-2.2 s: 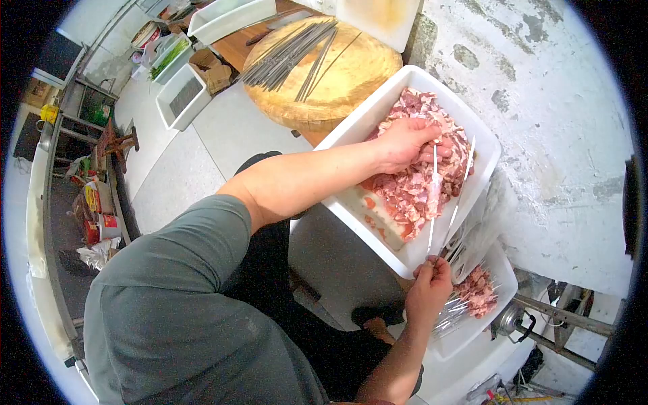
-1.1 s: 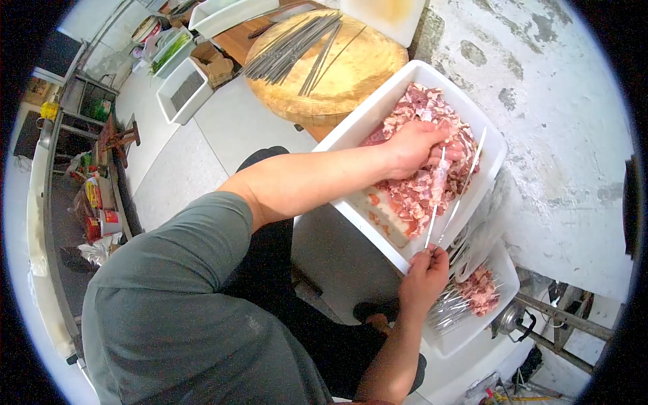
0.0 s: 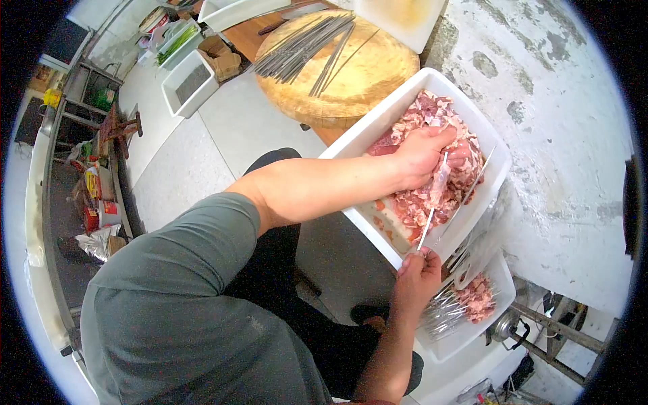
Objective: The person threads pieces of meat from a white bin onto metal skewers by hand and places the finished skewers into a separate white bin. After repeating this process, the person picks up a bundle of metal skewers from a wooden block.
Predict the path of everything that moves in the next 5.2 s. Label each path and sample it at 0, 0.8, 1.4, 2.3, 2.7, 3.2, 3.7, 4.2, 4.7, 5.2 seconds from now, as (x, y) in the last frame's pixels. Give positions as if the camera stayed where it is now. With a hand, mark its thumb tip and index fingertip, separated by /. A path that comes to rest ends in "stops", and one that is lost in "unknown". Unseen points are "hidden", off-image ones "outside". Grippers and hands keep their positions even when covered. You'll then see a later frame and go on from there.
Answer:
metal skewer with meat: (435, 199) (442, 199) (447, 196) (453, 193) (454, 191) (453, 192) (453, 193) (457, 193) (493, 242) (491, 296)
flat metal skewer: (466, 199) (475, 188) (479, 182) (485, 183) (479, 180) (477, 183) (476, 185) (481, 187) hidden hidden
left hand: (453, 133)/(459, 140) (453, 121)/(457, 128) (455, 130)/(460, 138) (460, 153)/(463, 164) (459, 149)/(460, 158) (460, 161)/(462, 169) (463, 166)/(465, 172) (455, 149)/(462, 159) (453, 181)/(448, 182) (445, 197)/(442, 193)
right hand: (417, 254)/(415, 251) (431, 253)/(429, 251) (436, 251)/(433, 249) (439, 245)/(436, 241) (444, 245)/(444, 239) (440, 246)/(441, 241) (439, 243)/(444, 238) (443, 247)/(446, 240) (466, 286)/(469, 281) (466, 322)/(467, 319)

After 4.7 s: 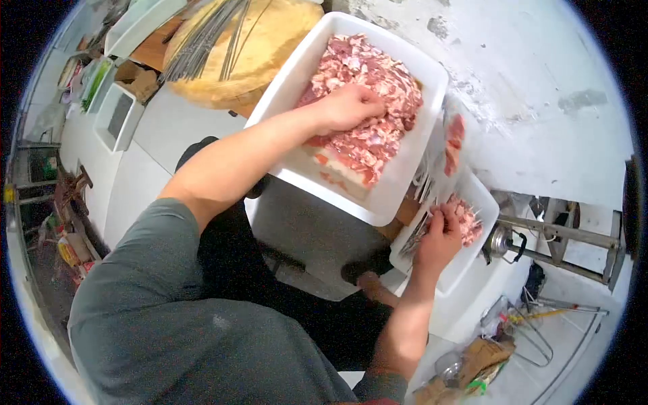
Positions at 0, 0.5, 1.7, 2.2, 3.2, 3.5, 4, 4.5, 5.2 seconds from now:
metal skewer with meat: (452, 160) (472, 215) hidden hidden hidden hidden hidden hidden hidden
flat metal skewer: hidden hidden (526, 170) (449, 162) (390, 142) stops
dark red meat piece: hidden hidden hidden hidden (367, 72) (370, 76) (376, 78) (375, 74) (380, 82)
left hand: (383, 109)/(381, 113) (382, 128)/(379, 126) (344, 143)/(346, 139) (374, 126)/(367, 124) (365, 64)/(377, 68) (369, 65)/(380, 71) (375, 70)/(384, 74) (370, 64)/(379, 69) (381, 73)/(388, 79)
right hand: (437, 212)/(440, 206) (454, 249)/(454, 245) (471, 227)/(470, 216) (448, 219)/(446, 211) (400, 212)/(396, 210) (399, 215)/(397, 212) (396, 211)/(394, 209) stops

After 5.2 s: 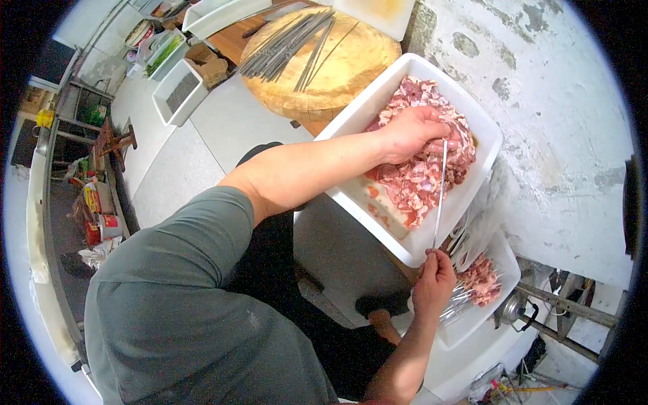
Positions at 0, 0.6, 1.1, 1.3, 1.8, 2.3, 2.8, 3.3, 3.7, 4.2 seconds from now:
flat metal skewer: (442, 192) (443, 192) (442, 187) (442, 185) (446, 178) (460, 186) (459, 195) (462, 196) (466, 199) (448, 197)
dark red meat piece: (446, 134) (446, 134) (443, 130) (444, 132) (449, 175) (459, 183) (458, 191) (462, 194) (465, 202) (448, 203)
pale fatty meat piece: hidden hidden hidden hidden hidden hidden hidden hidden (441, 165) (442, 129)
left hand: (447, 126)/(452, 132) (445, 121)/(452, 130) (444, 118)/(451, 128) (447, 122)/(452, 134) (451, 166)/(442, 179) (383, 173)/(381, 170) (394, 179)/(393, 177) (410, 201)/(413, 200) (442, 179)/(439, 172) (442, 128)/(444, 133)
right hand: (431, 255)/(426, 255) (433, 253)/(430, 252) (430, 249)/(428, 247) (429, 247)/(427, 245) (437, 232)/(432, 233) (446, 244)/(443, 243) (446, 251)/(442, 250) (446, 254)/(443, 253) (448, 262)/(446, 260) (437, 263)/(436, 261)

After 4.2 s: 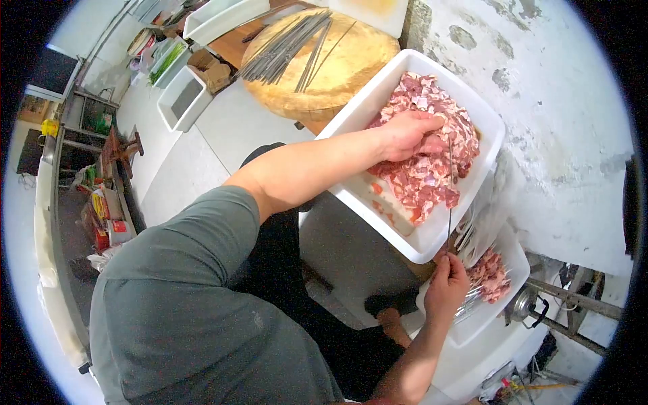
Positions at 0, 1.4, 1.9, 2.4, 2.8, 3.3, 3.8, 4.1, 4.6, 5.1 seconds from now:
flat metal skewer: (452, 190) (446, 187) (443, 181) (442, 175) (447, 172) (448, 173) (448, 164) (451, 163) (480, 181) (479, 185)
dark red meat piece: (452, 196) (445, 191) (442, 183) (442, 176) (447, 173) (448, 174) (448, 162) (452, 164) (481, 184) (480, 188)
pale fatty meat piece: (441, 122) (441, 122) (441, 114) (442, 108) (443, 110) (443, 112) (453, 144) (456, 147) (484, 166) (483, 168)
left hand: (441, 121)/(445, 126) (442, 113)/(447, 120) (438, 106)/(447, 113) (438, 103)/(447, 110) (439, 101)/(448, 109) (442, 101)/(449, 109) (454, 131)/(460, 144) (457, 143)/(455, 159) (399, 179)/(401, 176) (412, 200)/(412, 196)
right hand: (442, 258)/(443, 257) (441, 252)/(443, 248) (435, 245)/(432, 241) (433, 239)/(430, 236) (440, 235)/(437, 232) (441, 238)/(439, 236) (440, 227)/(436, 226) (443, 226)/(438, 224) (463, 247)/(459, 245) (463, 249)/(458, 249)

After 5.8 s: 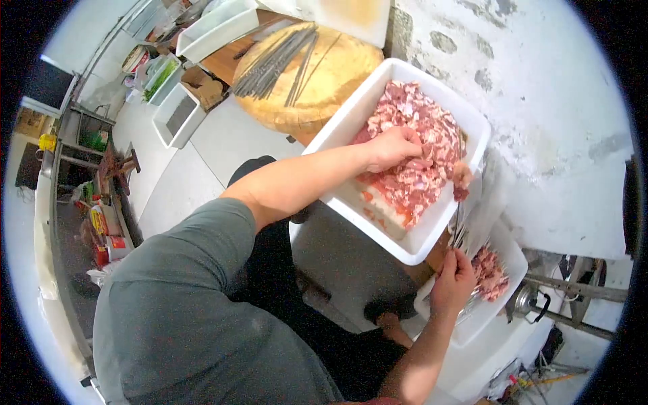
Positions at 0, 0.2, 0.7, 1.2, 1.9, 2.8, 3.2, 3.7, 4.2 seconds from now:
flat metal skewer: (460, 187) (441, 188) (428, 178) (430, 179) (426, 181) (426, 175) (425, 174) (431, 170) (430, 166)
dark red meat piece: (461, 191) (441, 191) (428, 183) (431, 183) (427, 185) (426, 179) (426, 178) (430, 174) (431, 174)
pale fatty meat piece: (461, 174) (439, 172) (426, 165) (430, 166) (425, 168) (424, 162) (424, 161) (431, 156) (430, 159)
red meat piece: (417, 150) (414, 133) (408, 127) (415, 119) (417, 123) (415, 118) (415, 119) (420, 130) (426, 143)
left hand: (422, 153)/(421, 153) (414, 129)/(414, 130) (409, 119)/(407, 119) (415, 115)/(422, 118) (417, 113)/(424, 119) (413, 107)/(424, 113) (413, 110)/(420, 115) (424, 118)/(430, 128) (430, 133)/(432, 144)
right hand: (449, 254)/(448, 253) (438, 254)/(436, 251) (431, 243)/(428, 243) (431, 245)/(429, 243) (426, 248)/(423, 246) (425, 240)/(419, 240) (426, 237)/(423, 235) (430, 235)/(427, 232) (426, 228)/(422, 226)

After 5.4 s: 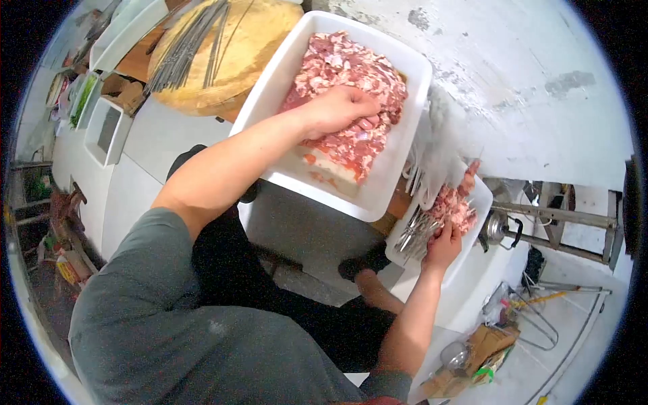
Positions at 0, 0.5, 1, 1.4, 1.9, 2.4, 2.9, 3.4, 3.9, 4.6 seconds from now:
flat metal skewer: (463, 192) (455, 221) hidden hidden hidden hidden hidden hidden hidden hidden
left hand: (379, 108)/(378, 116) (376, 110)/(377, 116) (370, 136)/(364, 127) (352, 155)/(358, 137) (349, 160)/(355, 142) (335, 150)/(339, 135) (342, 147)/(351, 129) stops
right hand: (447, 222)/(441, 222) (440, 239)/(440, 239) (435, 245)/(434, 244) (448, 260)/(451, 259) (449, 319)/(461, 317) (441, 257)/(443, 262) (427, 228)/(435, 233) (433, 233)/(436, 239) (441, 237)/(443, 239) (429, 227)/(456, 233)

